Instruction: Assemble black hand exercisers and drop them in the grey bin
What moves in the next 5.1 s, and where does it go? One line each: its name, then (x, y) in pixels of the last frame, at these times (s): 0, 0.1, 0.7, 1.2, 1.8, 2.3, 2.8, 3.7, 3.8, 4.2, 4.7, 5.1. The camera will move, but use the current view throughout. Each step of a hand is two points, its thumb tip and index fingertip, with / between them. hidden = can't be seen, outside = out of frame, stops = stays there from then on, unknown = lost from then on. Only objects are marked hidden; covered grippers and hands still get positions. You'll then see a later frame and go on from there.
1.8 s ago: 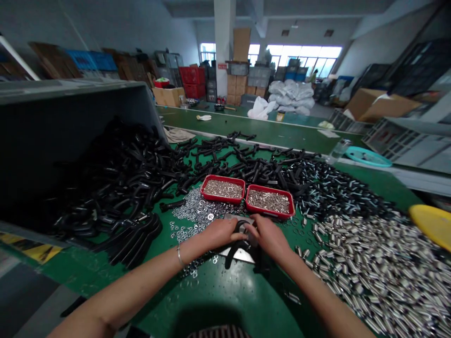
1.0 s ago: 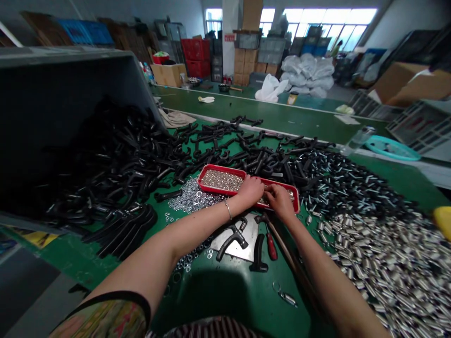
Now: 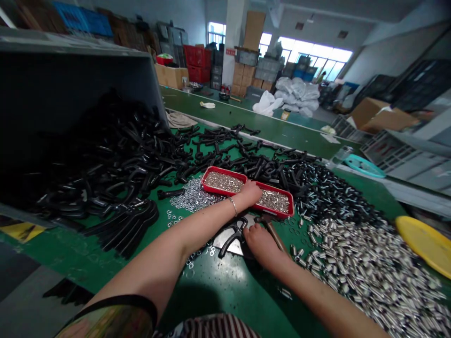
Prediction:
wooden-handled hammer: (280, 244) (280, 244) hidden hidden hidden (280, 244) (276, 243) (326, 267) stops
red-handled awl: (271, 243) (271, 243) (271, 243) (271, 243) (271, 243) (271, 243) (275, 239) (282, 231) (278, 220) (253, 211) (246, 215) (261, 206)
left hand: (257, 194)/(257, 197) (256, 195)/(257, 198) (238, 207)/(240, 207) (237, 220)/(234, 223) (240, 224)/(236, 225) (237, 245)/(239, 232) (236, 243)/(241, 230) (236, 236)/(236, 224) stops
right hand: (252, 235)/(247, 235) (251, 235)/(248, 236) (264, 240)/(259, 243) (252, 220)/(253, 223) (249, 217)/(248, 221) (272, 236)/(282, 243) (272, 241)/(275, 244) (279, 232)/(277, 226) (274, 222)/(273, 220) (249, 213)/(250, 214) (241, 218)/(243, 218) (262, 210)/(255, 212)

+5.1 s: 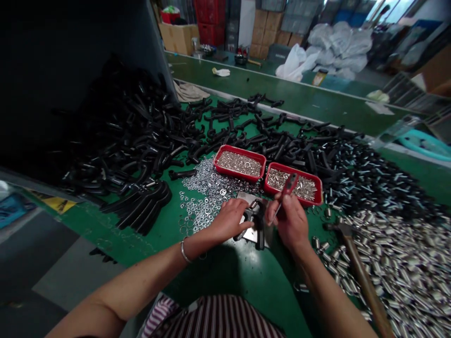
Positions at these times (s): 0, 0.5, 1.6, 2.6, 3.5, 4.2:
red-handled awl: (285, 194) (302, 236) stops
left hand: (253, 225)/(252, 210) (237, 158)/(239, 161) (256, 212)/(253, 212) (252, 212)/(251, 213) (258, 216)/(254, 216) (233, 162)/(235, 165)
right hand: (286, 199)/(276, 201) (277, 186)/(274, 189) (265, 183)/(264, 185) (256, 214)/(255, 215) (319, 242)/(312, 234) (347, 260)/(344, 256)

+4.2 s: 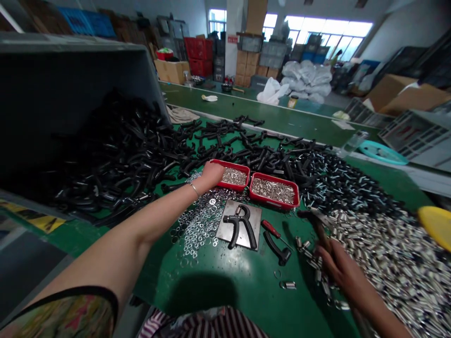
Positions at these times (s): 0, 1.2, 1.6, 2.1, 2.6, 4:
wooden-handled hammer: (329, 253) (275, 241) (281, 246) (280, 210) (264, 213) (295, 253)
stack of black hand exercisers: (128, 212) (128, 212) (128, 212) (128, 212) (128, 212) (113, 222)
left hand: (219, 174)/(221, 176) (240, 201)/(241, 204) (241, 203)/(239, 205) (241, 219)/(242, 214) (238, 221)/(239, 223) (119, 212)/(114, 224)
right hand: (319, 250)/(318, 248) (269, 228)/(265, 237) (274, 231)/(268, 240) (272, 211)/(266, 213) (257, 210)/(261, 221) (139, 224)/(148, 221)

